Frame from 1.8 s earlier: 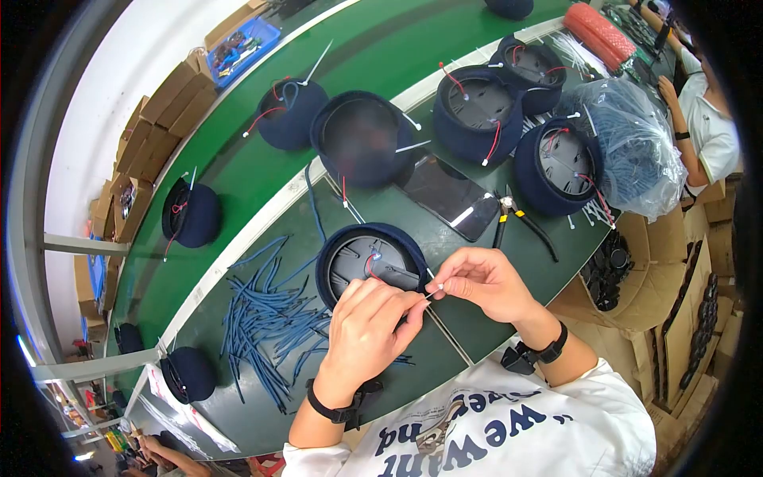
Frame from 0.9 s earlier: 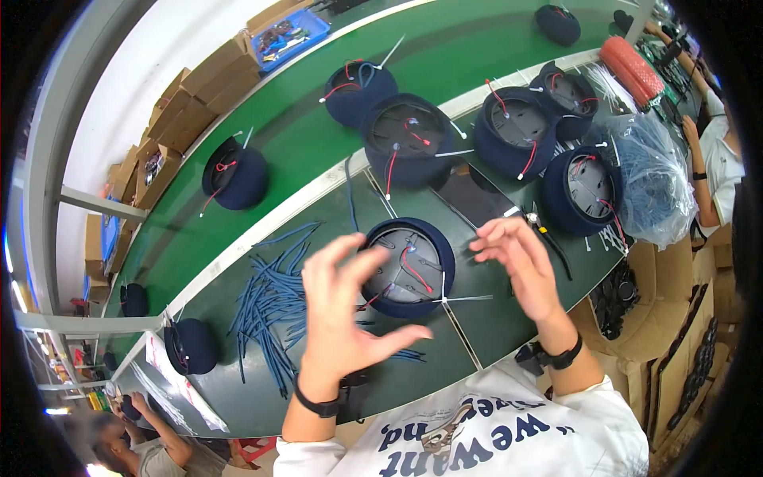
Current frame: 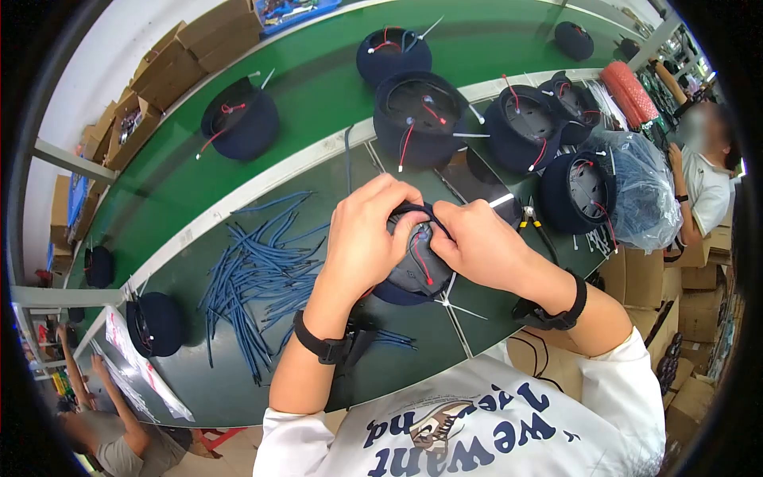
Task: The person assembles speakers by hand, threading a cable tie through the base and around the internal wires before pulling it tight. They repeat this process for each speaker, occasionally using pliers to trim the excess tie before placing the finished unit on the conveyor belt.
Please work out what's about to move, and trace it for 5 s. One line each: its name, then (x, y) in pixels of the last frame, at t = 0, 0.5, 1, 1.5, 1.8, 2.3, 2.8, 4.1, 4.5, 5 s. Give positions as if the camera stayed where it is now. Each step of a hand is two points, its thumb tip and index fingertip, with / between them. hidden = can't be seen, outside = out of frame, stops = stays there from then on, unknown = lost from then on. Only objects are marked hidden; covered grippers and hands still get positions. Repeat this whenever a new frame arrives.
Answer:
navy fabric-covered speaker: (412, 255) (404, 257) (408, 257) (405, 260) (409, 262) (403, 261) (401, 260) (412, 263) (401, 262) (398, 260)
left hand: (417, 215)/(410, 202) (393, 251)/(384, 205) (419, 299)/(413, 293) (432, 314)/(441, 302) (389, 266)/(378, 231) (385, 251)/(397, 236) (380, 229)/(382, 223) (380, 287)/(380, 268) (369, 234)/(375, 216) (365, 231)/(365, 203)
right hand: (433, 234)/(447, 230) (467, 262)/(459, 248) (441, 278)/(450, 262) (451, 322)/(461, 313) (467, 255)/(480, 238) (419, 260)/(424, 240) (414, 232)/(417, 218) (471, 290)/(476, 284) (419, 240)/(426, 223) (414, 228)/(418, 222)

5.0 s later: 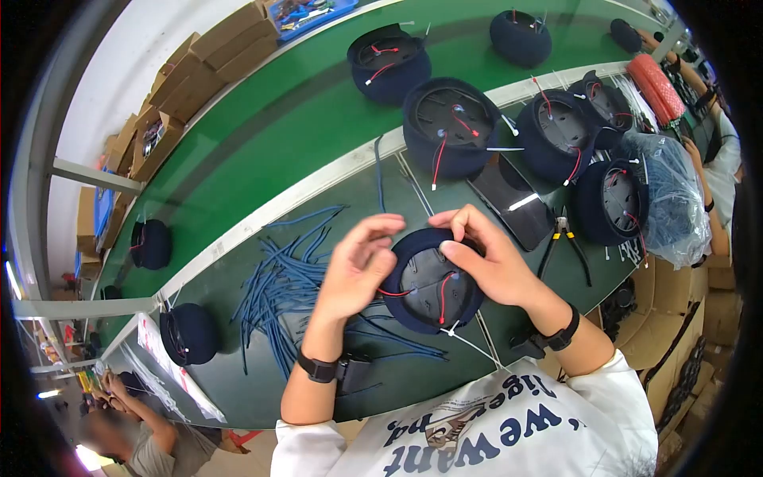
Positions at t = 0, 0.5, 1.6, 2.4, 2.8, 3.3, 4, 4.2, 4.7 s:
navy fabric-covered speaker: (432, 280) (430, 280) (436, 286) (435, 278) (447, 290) (447, 290) (441, 280) (446, 280) (454, 265)
short blue cord: hidden hidden hidden hidden (428, 299) (436, 300) (500, 297) (514, 309) (488, 331)
left hand: (399, 251)/(398, 221) (416, 293)/(413, 236) (401, 318)/(403, 298) (330, 254)/(327, 250) (401, 303)/(402, 298) (418, 301)/(422, 297) (414, 341)/(431, 254) (419, 327)/(433, 258) (421, 300)/(428, 300)
right hand: (448, 248)/(452, 241) (464, 275)/(448, 234) (464, 333)/(477, 307) (478, 331)/(488, 317) (465, 318)/(426, 281) (488, 301)/(466, 268) (475, 306)/(465, 293) (488, 316)/(480, 299) (467, 326)/(471, 313)

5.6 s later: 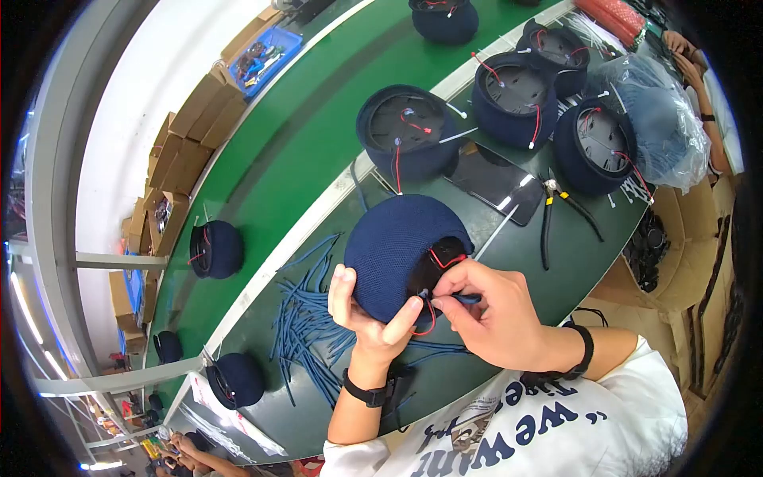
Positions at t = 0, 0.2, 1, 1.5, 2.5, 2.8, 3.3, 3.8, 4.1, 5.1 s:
navy fabric-covered speaker: (408, 261) (390, 257) (294, 134) stops
navy fabric-covered speaker: (445, 18) (445, 18) (444, 6) (486, 282) (412, 225) (410, 223) (410, 225) (414, 231) (417, 240) (422, 245)
short blue cord: (464, 299) (431, 301) hidden hidden (347, 43) stops
left hand: (423, 293)/(413, 300) (418, 290)/(380, 286) (287, 246)/(233, 217) (483, 342)/(463, 272) (448, 276)/(448, 271) (448, 277)/(448, 273) (457, 284)/(455, 270) (362, 238)/(347, 233) (380, 225)/(376, 211) (437, 301)/(390, 205)
right hand: (441, 302)/(439, 291) (428, 320)/(428, 292) (453, 17)/(448, 1) (465, 360)/(467, 327) (485, 261)/(479, 252) (475, 270)/(471, 260) (462, 276)/(463, 271) (435, 200)/(438, 177) (425, 205)/(417, 193) (457, 297)/(422, 188)

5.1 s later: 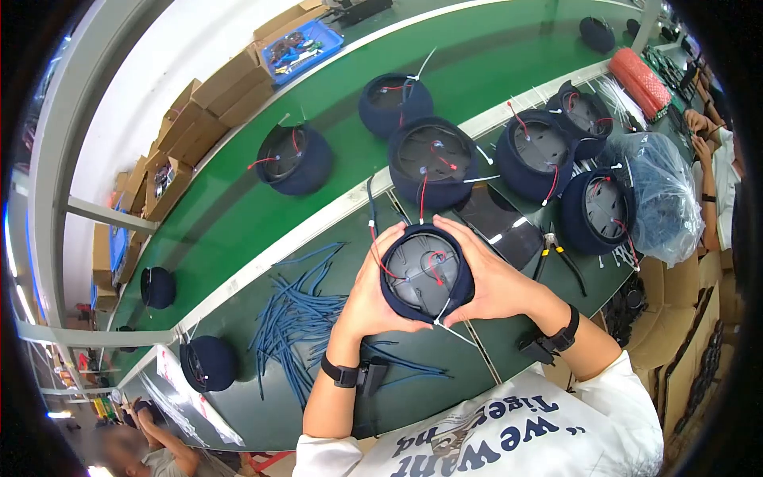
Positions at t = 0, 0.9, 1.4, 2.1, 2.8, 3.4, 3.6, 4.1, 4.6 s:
left hand: (429, 325)/(405, 229) (446, 338)/(447, 316) (447, 312)/(447, 302) (395, 257)/(389, 233) (391, 291)/(355, 260) (403, 292)/(384, 275) (397, 285)/(357, 256) (431, 326)/(436, 314) (325, 306)/(321, 297)
right hand: (448, 325)/(438, 220) (470, 336)/(477, 318) (489, 307)/(489, 305) (426, 240)/(440, 230) (451, 286)/(443, 245) (443, 293)/(438, 273) (443, 282)/(429, 262) (457, 331)/(465, 320) (484, 319)/(493, 304)

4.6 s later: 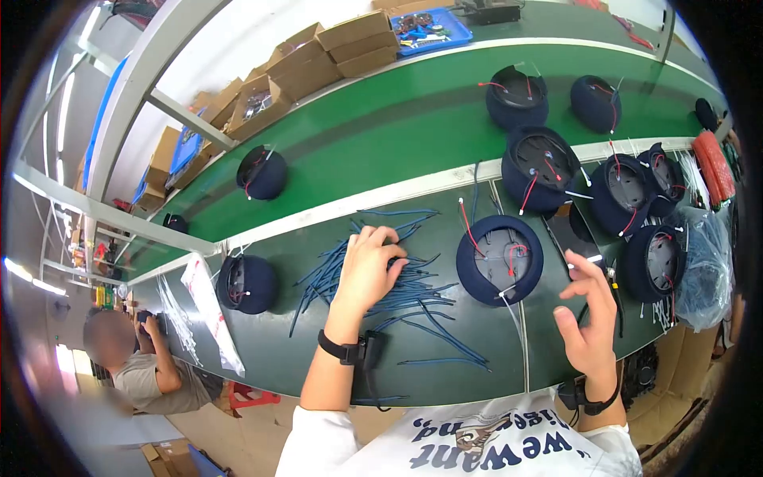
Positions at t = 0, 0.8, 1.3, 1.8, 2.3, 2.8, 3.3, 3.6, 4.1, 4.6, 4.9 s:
navy fabric-covered speaker: (500, 260) (500, 260) (500, 260) (500, 260) (500, 260) (500, 260) (520, 282) (517, 267) (512, 261) (508, 255) (507, 255)
short blue cord: (399, 260) (427, 260) (504, 302) (533, 300) (540, 292) (551, 284) (546, 318) (550, 314) (532, 295) (551, 308) (547, 304)
left hand: (401, 263)/(402, 253) (416, 264)/(413, 254) (477, 302)/(497, 296) (505, 318)/(504, 303) (493, 288)/(500, 283) (469, 299)/(467, 209) (503, 332)/(530, 252) (514, 309)/(523, 253) unknown
right hand: (555, 312)/(565, 301) (493, 320)/(480, 306) (577, 277)/(560, 233) (513, 302)/(510, 292) (529, 294)/(525, 286) (537, 284)/(533, 275) (527, 316)/(531, 309) (527, 308)/(529, 303) (534, 310)/(531, 302) (531, 298)/(531, 293) (524, 303)/(527, 286)

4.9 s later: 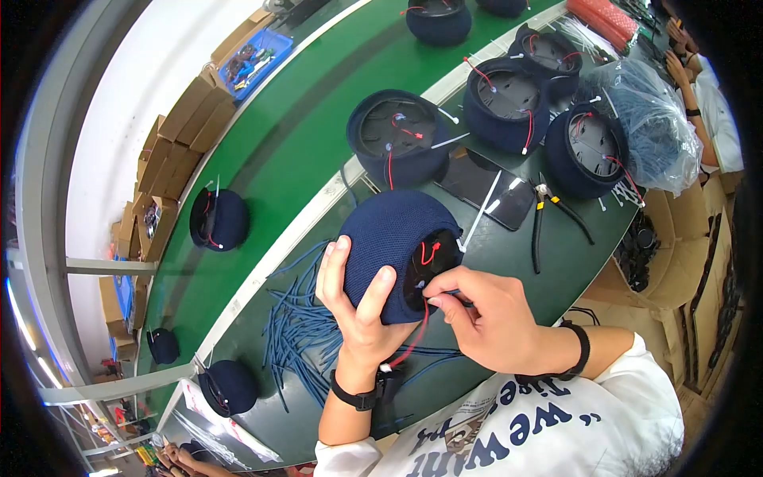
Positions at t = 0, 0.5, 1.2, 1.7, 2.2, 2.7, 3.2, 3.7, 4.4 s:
navy fabric-covered speaker: (399, 256) (284, 184) (306, 128) stops
navy fabric-covered speaker: (439, 18) (442, 7) (405, 21) (429, 312) (410, 274) (403, 273) (403, 272) (403, 284) (401, 284)
short blue cord: (458, 297) (284, 166) (305, 110) stops
left hand: (423, 287)/(389, 267) (311, 185)/(242, 184) (438, 247)/(303, 139) (410, 350)/(420, 289) (469, 310)/(467, 295) (453, 304)/(450, 300) (455, 302)/(453, 293) (439, 305)/(406, 280) (375, 255)/(366, 251)
right hand: (438, 302)/(430, 284) (449, 20)/(456, 8) (461, 62)/(457, 22) (487, 248)/(487, 224) (475, 276)/(465, 261) (480, 280)/(475, 274) (472, 295)/(467, 289) (491, 273)/(494, 278) (406, 247)/(401, 234)

